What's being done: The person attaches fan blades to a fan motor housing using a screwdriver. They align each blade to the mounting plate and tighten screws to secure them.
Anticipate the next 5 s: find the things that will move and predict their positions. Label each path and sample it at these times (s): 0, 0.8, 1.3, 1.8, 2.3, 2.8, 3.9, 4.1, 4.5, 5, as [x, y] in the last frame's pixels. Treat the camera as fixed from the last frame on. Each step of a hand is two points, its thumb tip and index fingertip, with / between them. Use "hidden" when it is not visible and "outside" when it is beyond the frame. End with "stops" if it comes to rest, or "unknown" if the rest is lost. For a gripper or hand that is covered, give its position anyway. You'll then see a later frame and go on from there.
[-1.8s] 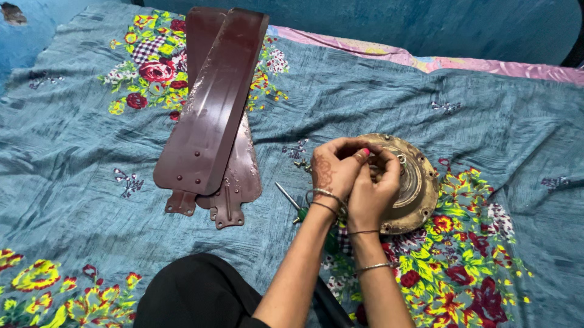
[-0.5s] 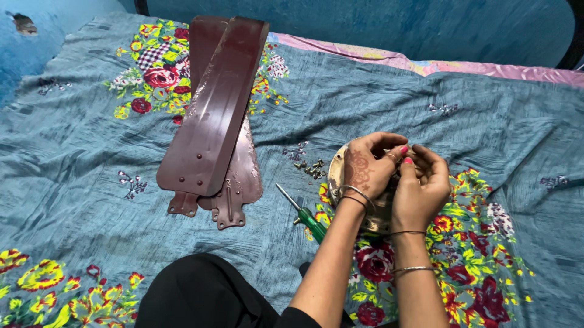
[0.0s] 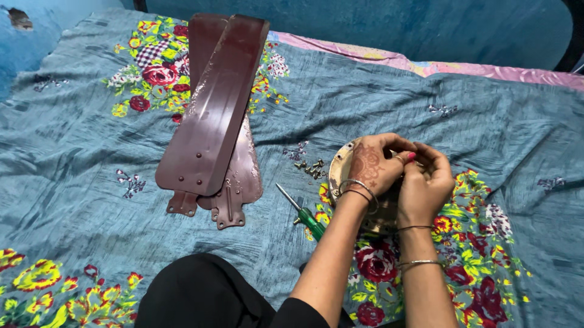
small metal screw: hidden hidden hidden hidden hidden hidden [397, 157] [399, 158] [433, 170] [429, 179]
left hand: [413, 155]/[411, 148] [407, 156]/[407, 151] [401, 149]/[401, 145] [400, 148]/[397, 145] [399, 149]/[400, 146] [397, 149]/[399, 146] [397, 152]/[400, 146] [401, 152]/[403, 146] [402, 147]/[407, 138] [406, 149]/[406, 138]
right hand: [411, 157]/[417, 146] [408, 157]/[412, 147] [403, 155]/[406, 147] [403, 155]/[406, 153] [402, 156]/[405, 157] [401, 156]/[404, 157] [402, 155]/[403, 152] [403, 156]/[402, 153] [438, 159]/[436, 161] [438, 176]/[437, 178]

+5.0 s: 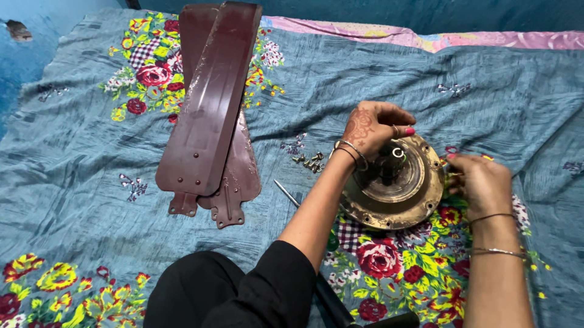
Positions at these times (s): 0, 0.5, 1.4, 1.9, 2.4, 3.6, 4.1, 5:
small metal screw: [442, 161] [430, 155] hidden hidden [441, 205] hidden hidden [429, 205]
left hand: [413, 132]/[413, 119] [429, 127]/[423, 117] [440, 187]/[439, 181] [432, 199]/[444, 189] [435, 204]/[443, 193] [428, 213]/[439, 202] [424, 218]/[441, 208] [413, 205]/[431, 191]
right hand: [452, 158]/[450, 160] [438, 153]/[430, 154] [449, 199]/[447, 198] [446, 209]/[443, 208] [449, 212]/[446, 206] [447, 213]/[446, 199] [433, 219]/[440, 203] [433, 208]/[442, 204]

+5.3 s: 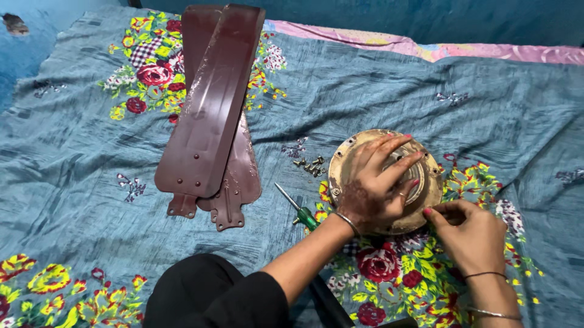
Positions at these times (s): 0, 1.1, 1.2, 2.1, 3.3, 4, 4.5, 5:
green-handled screwdriver: [304, 216] [304, 216] [304, 216] [304, 216] [304, 216] [310, 219] [328, 196] [523, 214]
left hand: [409, 184]/[419, 157] [402, 177]/[408, 143] [402, 177]/[409, 143] [399, 176]/[409, 146] [387, 186]/[409, 141] [314, 192]/[324, 188] [301, 184]/[324, 184] [354, 183]/[354, 169]
right hand: [429, 211]/[440, 209] [431, 213]/[436, 204] [430, 210]/[439, 203] [431, 212]/[438, 203] [396, 183]/[400, 167] [318, 227]/[322, 213] [337, 202]/[340, 187] [531, 219]/[529, 197]

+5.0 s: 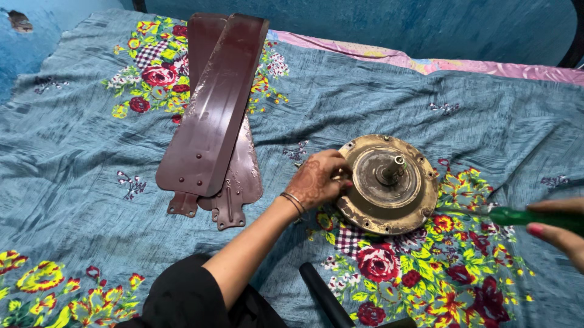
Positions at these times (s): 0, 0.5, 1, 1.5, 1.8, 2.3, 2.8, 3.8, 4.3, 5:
green-handled screwdriver: [506, 216] [484, 211] [470, 205] [468, 210] [464, 209] [463, 200] [466, 195] [470, 184] [478, 198] [485, 184]
left hand: [351, 185]/[351, 172] [352, 182]/[358, 164] [339, 166]/[349, 155] [337, 164]/[341, 153] [339, 164]/[344, 152] [375, 206]/[388, 167] [372, 205]/[386, 168] [470, 203]/[478, 183] [472, 213]/[481, 192] [490, 205]/[496, 176]
right hand: [513, 221]/[511, 201] [504, 218]/[490, 199] [497, 213]/[477, 204] [502, 219]/[476, 217] [503, 225]/[474, 217] [477, 210]/[461, 190] [462, 201]/[468, 187] [487, 172]/[488, 164] [493, 190]/[486, 172] [499, 186]/[512, 169]

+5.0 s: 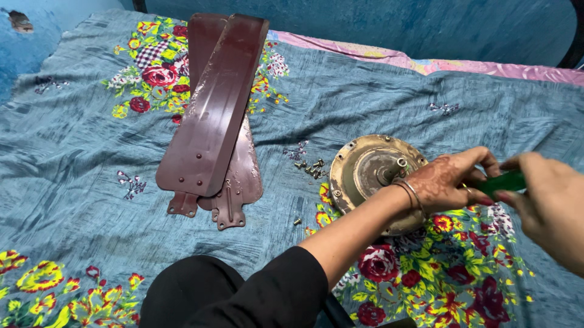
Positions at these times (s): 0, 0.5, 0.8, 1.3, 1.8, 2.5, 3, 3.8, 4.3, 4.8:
green-handled screwdriver: [488, 185] [498, 180] [480, 194] [495, 158] [459, 146] [327, 194] [304, 213] stops
brown fan blade: [216, 110] [216, 110] [216, 110] [216, 110] [216, 110] [216, 110] [219, 108] [224, 80] [252, 71] [262, 71]
left hand: [493, 206]/[499, 177] [493, 202]/[498, 174] [451, 186]/[475, 144] [288, 151]/[294, 138] [313, 162]/[316, 148] [261, 125]/[253, 110] [195, 137]/[170, 135] [200, 100]/[193, 109] [234, 92]/[231, 100] [274, 105]/[262, 102]
right hand: [502, 187]/[515, 170] [496, 181]/[523, 181] [502, 172]/[536, 187] [550, 137]/[547, 154] [527, 116]/[516, 123] [362, 192]/[356, 190] [319, 230]/[323, 214] [363, 177]/[356, 182] [308, 170]/[308, 156] [336, 149]/[341, 139]

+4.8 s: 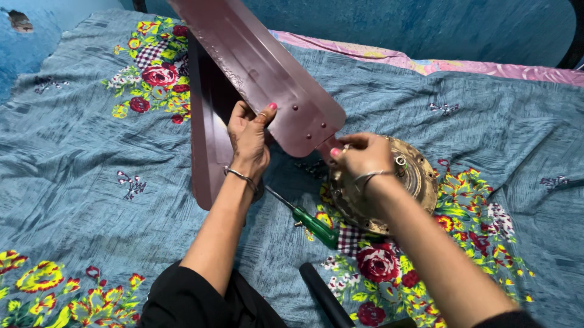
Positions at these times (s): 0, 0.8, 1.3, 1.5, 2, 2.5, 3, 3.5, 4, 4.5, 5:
left hand: [272, 106]/[260, 104] [290, 108]/[273, 101] [288, 115]/[267, 109] [298, 129]/[263, 113] [294, 130]/[282, 142] [301, 176]/[308, 164] [309, 172]/[312, 162] [304, 157]/[280, 157] [294, 132]/[293, 138] stops
right hand: [334, 150]/[339, 140] [354, 156]/[349, 139] [342, 155]/[348, 143] [341, 155]/[347, 143] [328, 162]/[326, 155] [326, 169]/[325, 166] [359, 134]/[364, 128] [353, 141]/[357, 135] stops

